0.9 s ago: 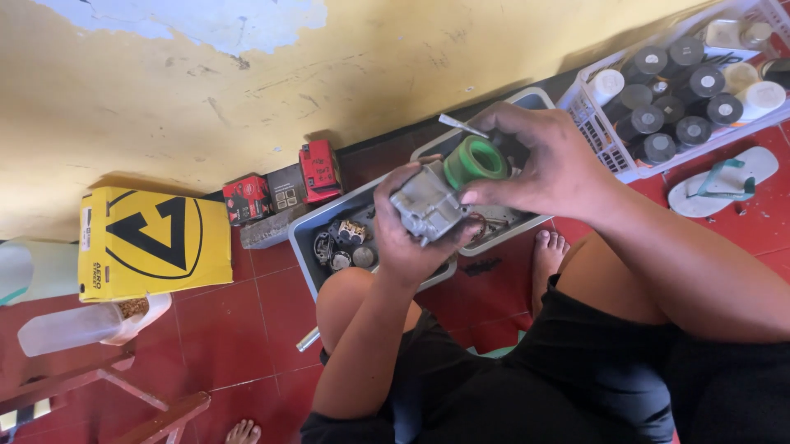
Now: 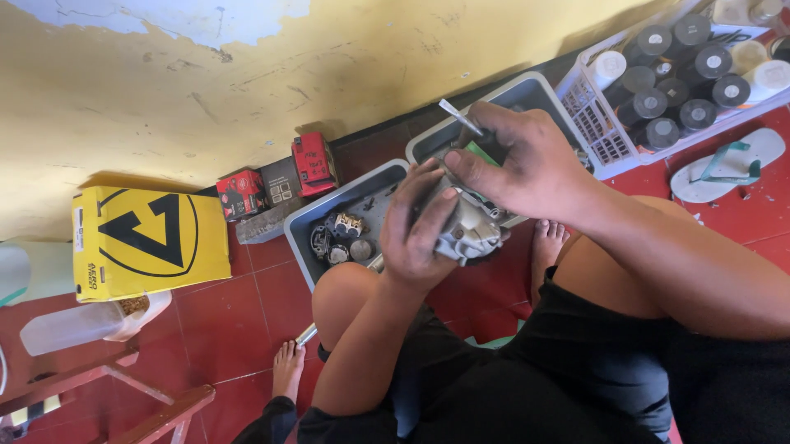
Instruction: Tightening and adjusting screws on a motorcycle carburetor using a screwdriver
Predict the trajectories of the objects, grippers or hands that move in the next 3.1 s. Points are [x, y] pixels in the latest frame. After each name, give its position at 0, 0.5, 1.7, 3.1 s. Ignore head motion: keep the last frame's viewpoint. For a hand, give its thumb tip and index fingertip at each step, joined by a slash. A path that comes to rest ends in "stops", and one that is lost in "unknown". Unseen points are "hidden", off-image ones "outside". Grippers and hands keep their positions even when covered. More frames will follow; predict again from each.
silver metal carburetor: [462, 226] [423, 213] [377, 171] [396, 170]
green intake funnel: [481, 157] [467, 173] [473, 151] [441, 135]
flathead screwdriver: [468, 123] [476, 152] [443, 108] [459, 103]
left hand: [477, 219]/[454, 193] [465, 242]/[416, 167] [345, 162]/[361, 133] [357, 158]/[393, 131]
right hand: [450, 150]/[470, 154] [453, 168]/[467, 161] [496, 77]/[435, 152] [447, 160]/[432, 107]

